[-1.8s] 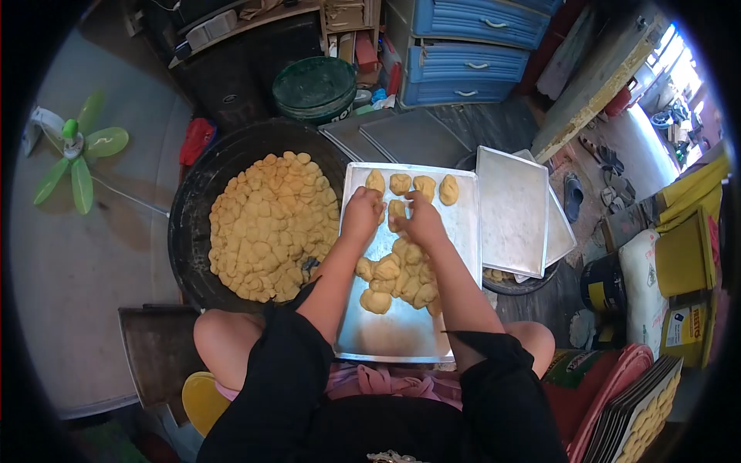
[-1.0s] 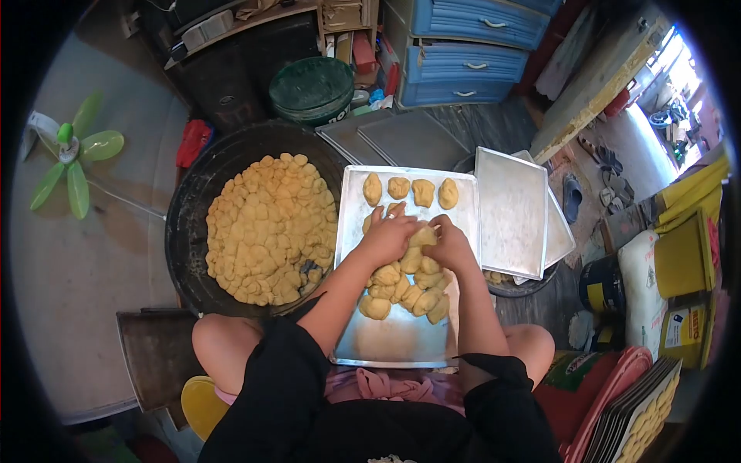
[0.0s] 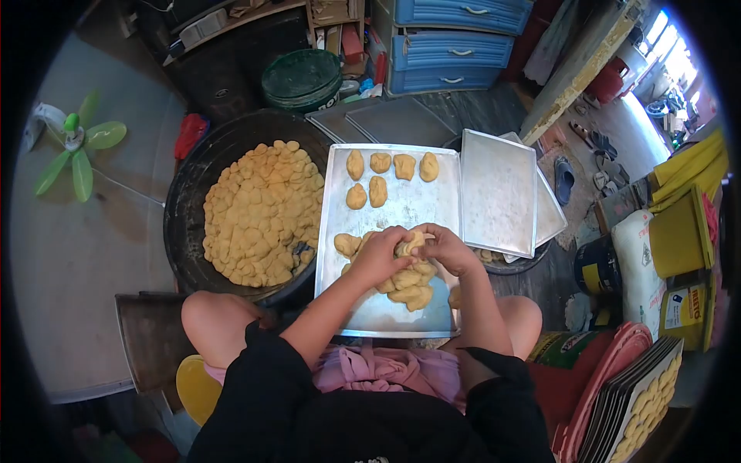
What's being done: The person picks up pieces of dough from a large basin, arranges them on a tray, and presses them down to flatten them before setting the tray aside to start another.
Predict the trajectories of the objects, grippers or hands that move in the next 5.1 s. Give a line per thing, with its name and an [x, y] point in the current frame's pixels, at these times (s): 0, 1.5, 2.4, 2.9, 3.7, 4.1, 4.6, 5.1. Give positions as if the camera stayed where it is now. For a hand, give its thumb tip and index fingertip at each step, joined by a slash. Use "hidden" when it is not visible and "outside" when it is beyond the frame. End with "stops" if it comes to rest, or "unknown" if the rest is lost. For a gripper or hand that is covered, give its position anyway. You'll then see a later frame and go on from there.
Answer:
oval dough piece: [354, 164] [354, 164] [341, 158] [345, 159] [353, 161] stops
round dough piece: [380, 162] [380, 162] [376, 162] [361, 158] hidden hidden [381, 164] [381, 164]
long dough piece: [408, 244] [403, 198] [403, 198] [403, 198] [403, 198] [403, 198] [402, 204] [403, 198]
left hand: [413, 264]/[407, 239] [384, 202]/[385, 190] [362, 167]/[363, 157] [365, 171]/[367, 160] [394, 168]/[400, 153] [403, 169]/[406, 155] [361, 171]/[357, 154] [356, 204]/[359, 189]
right hand: [414, 251]/[412, 235] [428, 199]/[435, 188] [376, 164]/[373, 151] [383, 173]/[377, 152] [427, 169]/[430, 155] [428, 166]/[430, 146] [392, 186]/[389, 170] [380, 231]/[384, 211]

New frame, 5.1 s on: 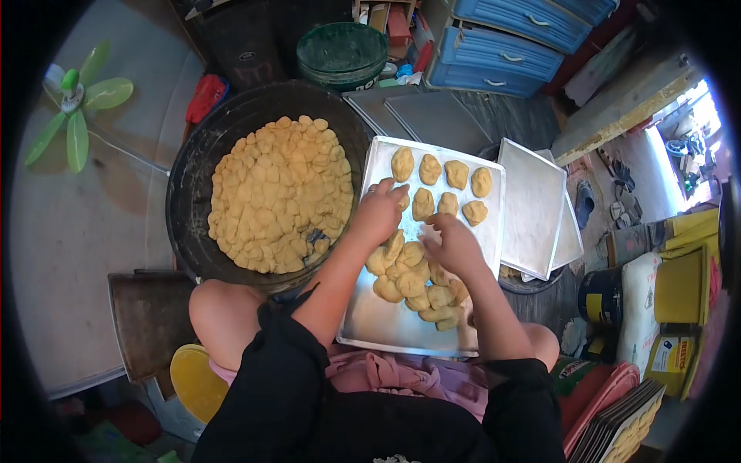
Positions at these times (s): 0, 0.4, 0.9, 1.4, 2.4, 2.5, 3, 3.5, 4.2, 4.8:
long dough piece: hidden [387, 274] [391, 241] stops
round dough piece: hidden [418, 274] [417, 242] [421, 240] hidden hidden [414, 245] stops
oval dough piece: hidden hidden [431, 280] [442, 255] stops
round dough piece: hidden hidden hidden [456, 261] [468, 250] stops
large dough piece: hidden hidden hidden hidden [368, 288] [368, 288] [371, 282] stops
left hand: [399, 210]/[405, 194] [389, 285]/[397, 269] [392, 252]/[394, 238] [423, 253]/[425, 241] [447, 265]/[449, 247] [446, 264]/[449, 247] [396, 283]/[395, 265] [375, 288]/[373, 268] [411, 298]/[414, 287] [442, 299]/[446, 279]
right hand: [423, 245]/[428, 222] [427, 283]/[421, 266] [433, 287]/[429, 269] [445, 257]/[455, 250] [469, 252]/[477, 238] [464, 259]/[467, 247] [469, 288]/[467, 267] [410, 288]/[423, 275] [444, 300]/[450, 285] [468, 303]/[477, 280]

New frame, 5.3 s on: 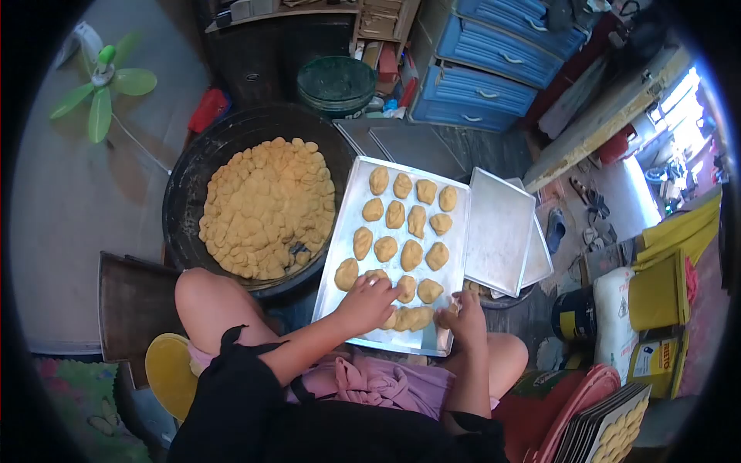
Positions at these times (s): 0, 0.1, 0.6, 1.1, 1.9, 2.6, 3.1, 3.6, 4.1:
small dough piece: [449, 311] [443, 316] [437, 320] [430, 324] [426, 323] [416, 311] [427, 322] stops
left hand: [392, 309]/[400, 291] [375, 320]/[382, 304] [354, 325]/[364, 316] [381, 328]/[391, 317] [400, 340]/[404, 318] [370, 334]/[380, 320] [351, 322]/[356, 307] [354, 323]/[357, 310] [355, 284]/[353, 268]
right hand: [443, 312]/[456, 297] [439, 320]/[448, 306] [409, 336]/[409, 310] [433, 328]/[434, 316] [421, 330]/[430, 322] [396, 335]/[398, 319] [427, 335]/[435, 321] [429, 325]/[430, 314] [432, 301]/[435, 283]

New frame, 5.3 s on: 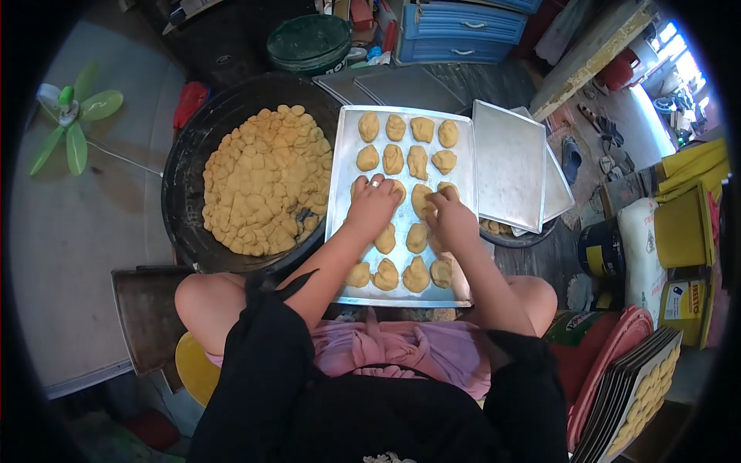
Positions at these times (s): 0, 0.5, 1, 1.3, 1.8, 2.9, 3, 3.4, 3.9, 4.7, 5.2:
left hand: [391, 206]/[395, 196] [386, 246]/[384, 227] [358, 244]/[356, 229] [370, 287]/[369, 267] [387, 286]/[386, 269] [348, 314]/[349, 309] [349, 298]/[351, 294] [348, 285]/[349, 283] [330, 290]/[332, 289] [252, 304]/[267, 309] [282, 263]/[272, 237]
right hand: [428, 214]/[429, 203] [436, 249]/[437, 233] [438, 258]/[445, 237] [413, 292]/[417, 265] [445, 288]/[444, 265] [370, 278]/[369, 264] [367, 295]/[363, 280] [379, 292]/[376, 282] [369, 293]/[364, 281] [285, 339]/[262, 312] [354, 272]/[351, 236]

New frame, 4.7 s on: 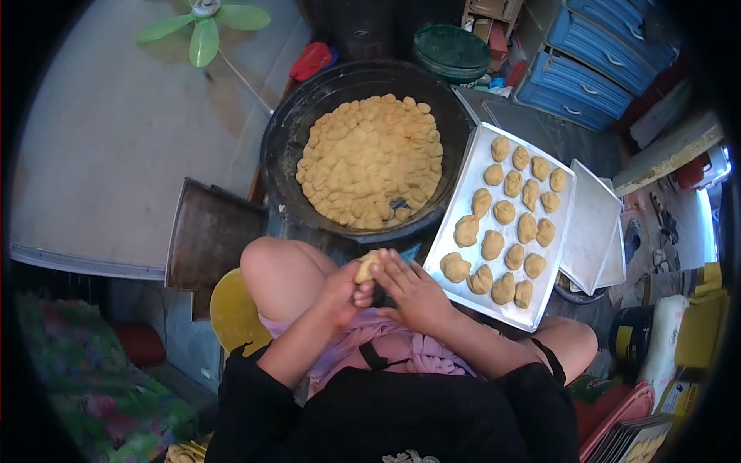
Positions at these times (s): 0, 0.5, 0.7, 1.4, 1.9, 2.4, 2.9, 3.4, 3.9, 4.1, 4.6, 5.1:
left hand: [359, 261]/[374, 270] [404, 234]/[398, 208] [461, 244]/[455, 214] [510, 195]/[499, 162] [517, 168]/[507, 140] [531, 176]/[525, 151] [516, 238]/[513, 208] [502, 255]/[505, 224] [509, 282]/[511, 247] [513, 242]/[508, 203] [500, 128]/[492, 117] [479, 123]/[479, 116]
right hand: [382, 305]/[376, 270] [470, 264]/[481, 232] [512, 261]/[525, 234] [508, 196]/[519, 171] [513, 172]/[522, 150] [530, 176]/[544, 159] [511, 239]/[531, 213] [500, 260]/[513, 234] [505, 267]/[527, 242] [513, 234]/[538, 213] [531, 131]/[534, 124] [496, 136]/[501, 139]

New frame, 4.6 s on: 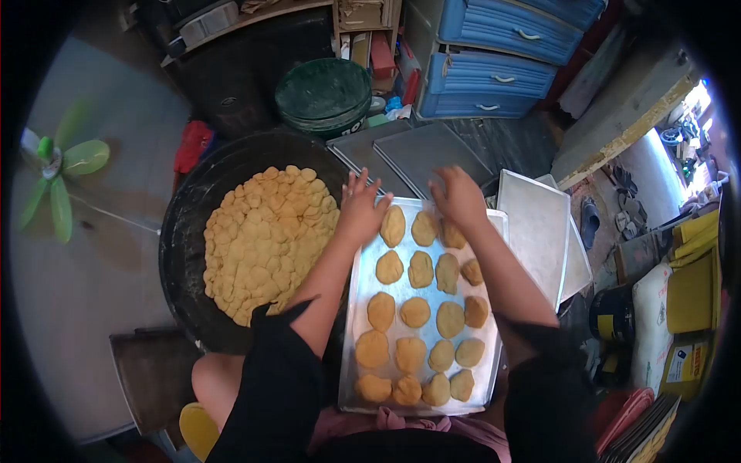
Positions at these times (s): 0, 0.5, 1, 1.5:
flat gray metal sheet: [426, 155] [420, 152] [387, 154] [398, 153]
left hand: [389, 196]/[377, 180] [371, 179]/[370, 168] [376, 170]/[366, 143] [366, 155]/[368, 153]
right hand: [432, 188]/[435, 174] [398, 183]/[407, 182] [379, 193]/[393, 193] [384, 200]/[400, 198]

